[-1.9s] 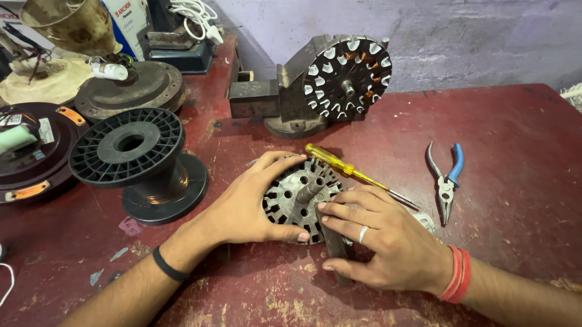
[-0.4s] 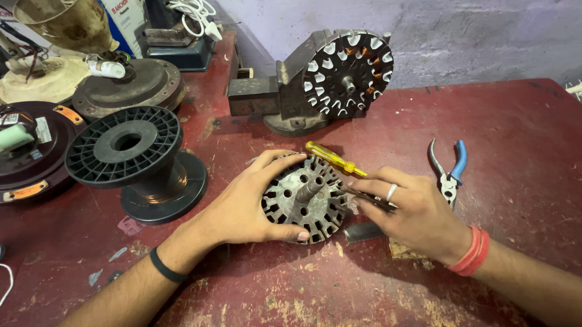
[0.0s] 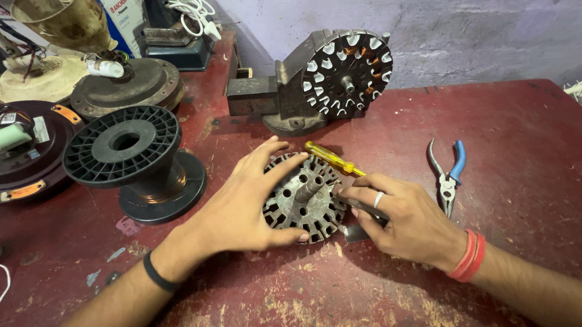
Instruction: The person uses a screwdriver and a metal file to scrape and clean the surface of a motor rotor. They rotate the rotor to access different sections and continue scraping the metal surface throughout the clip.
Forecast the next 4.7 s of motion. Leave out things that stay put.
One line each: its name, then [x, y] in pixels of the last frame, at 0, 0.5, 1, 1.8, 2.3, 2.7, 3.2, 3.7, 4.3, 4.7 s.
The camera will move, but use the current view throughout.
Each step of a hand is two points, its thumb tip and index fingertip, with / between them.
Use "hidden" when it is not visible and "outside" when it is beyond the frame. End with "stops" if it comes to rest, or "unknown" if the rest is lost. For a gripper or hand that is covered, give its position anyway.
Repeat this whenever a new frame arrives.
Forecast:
flat metal file: [368, 208] [364, 207] [355, 218] [354, 234] [355, 233] [355, 212] [362, 206] [367, 222] [375, 204] [365, 196]
left hand: [304, 240]/[301, 152] [318, 228]/[306, 166] [319, 240]/[304, 169] [320, 241]/[304, 172] [320, 242]/[305, 173] [320, 243]/[304, 173] [321, 243]/[305, 173] [322, 243]/[305, 173] [318, 244]/[306, 175] [325, 244]/[303, 182]
right hand: [359, 213]/[345, 194] [345, 210]/[339, 196] [333, 226]/[322, 209] [329, 228]/[315, 210] [328, 222]/[314, 198] [330, 217]/[322, 201] [334, 207]/[327, 195] [338, 218]/[328, 206] [351, 208]/[341, 199] [352, 202]/[342, 182]

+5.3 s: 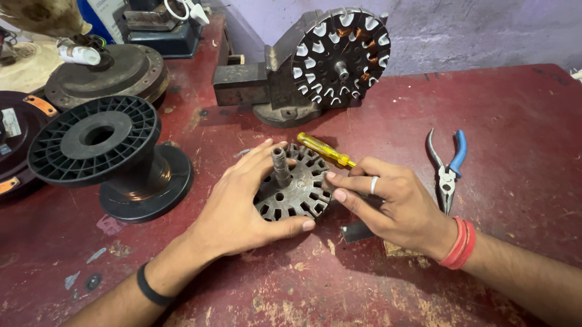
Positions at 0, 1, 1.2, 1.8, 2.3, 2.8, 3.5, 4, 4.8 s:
flat metal file: [366, 198] [356, 213] [361, 197] [355, 206] [358, 190] [356, 192] [349, 215] [350, 210] [348, 216]
left hand: [309, 226]/[290, 156] [304, 231]/[293, 158] [297, 238]/[294, 155] [316, 234]/[289, 154] [314, 228]/[282, 152] stops
right hand: [342, 198]/[330, 178] [326, 212]/[319, 201] [332, 198]/[325, 187] [332, 208]/[321, 196] [331, 194]/[327, 185] [321, 196]/[321, 191] [325, 211]/[320, 202] [323, 207]/[317, 200] [320, 210]/[319, 200]

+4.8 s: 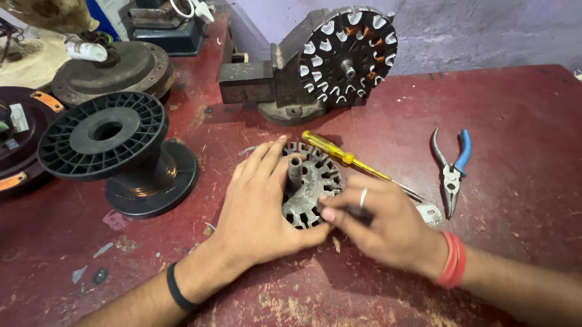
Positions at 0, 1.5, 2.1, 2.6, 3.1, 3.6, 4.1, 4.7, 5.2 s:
flat metal file: [358, 213] [350, 199] stops
dark scraper blade with silver tip: [363, 230] [363, 230] [370, 222] [374, 231] [347, 214] [352, 215] [345, 221] [347, 227] [350, 229]
left hand: [322, 226]/[295, 153] [324, 226]/[279, 155] [326, 226]/[287, 160] [324, 227]/[287, 159] [326, 236]/[293, 153] [322, 235]/[297, 160] [323, 238]/[304, 162] stops
right hand: [328, 208]/[327, 198] [391, 177]/[388, 178] [372, 235]/[353, 220] [365, 242]/[360, 225] [345, 219]/[333, 196] [357, 226]/[335, 199] [345, 234]/[330, 204] stops

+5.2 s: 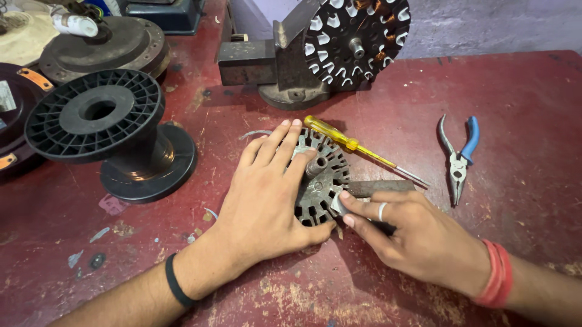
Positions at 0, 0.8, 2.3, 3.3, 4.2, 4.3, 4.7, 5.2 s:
dark scraper blade with silver tip: [364, 217] [359, 211] [354, 203] [356, 184] [352, 203] [351, 200] [358, 194] [360, 214]
right hand: [350, 224]/[336, 196] [344, 221]/[335, 192] [337, 206]/[328, 179] [330, 187]/[324, 163] [350, 219]/[331, 188] [345, 216]/[340, 190] [353, 205]/[332, 176] [347, 217]/[326, 189]

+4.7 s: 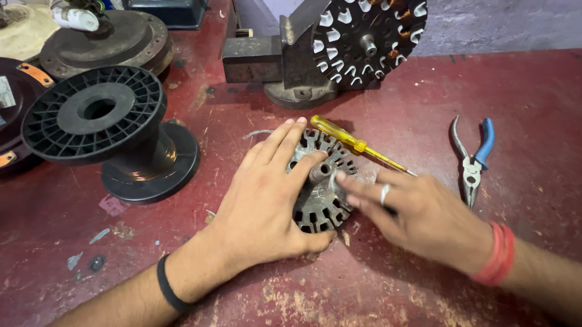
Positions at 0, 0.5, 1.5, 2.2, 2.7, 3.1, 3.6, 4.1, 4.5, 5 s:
dark scraper blade with silver tip: [364, 197] [366, 218] [366, 187] [363, 211] [366, 196] [364, 212] [362, 205] [360, 211] [362, 211] [359, 204]
right hand: [358, 209]/[336, 178] [352, 221]/[330, 192] [355, 202]/[340, 181] [346, 211]/[330, 188] [352, 206]/[338, 186] [347, 211]/[328, 188] [346, 208]/[331, 187] [349, 218]/[331, 198] [356, 221]/[339, 193] [351, 212]/[337, 181]

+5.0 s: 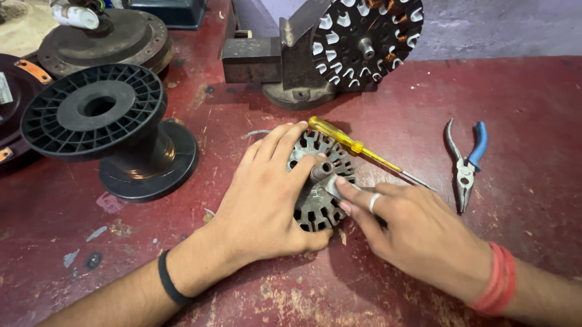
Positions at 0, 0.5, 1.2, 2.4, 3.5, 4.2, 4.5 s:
right hand: [349, 210]/[335, 181] [349, 208]/[337, 181] [346, 207]/[335, 179] [346, 202]/[335, 176] stops

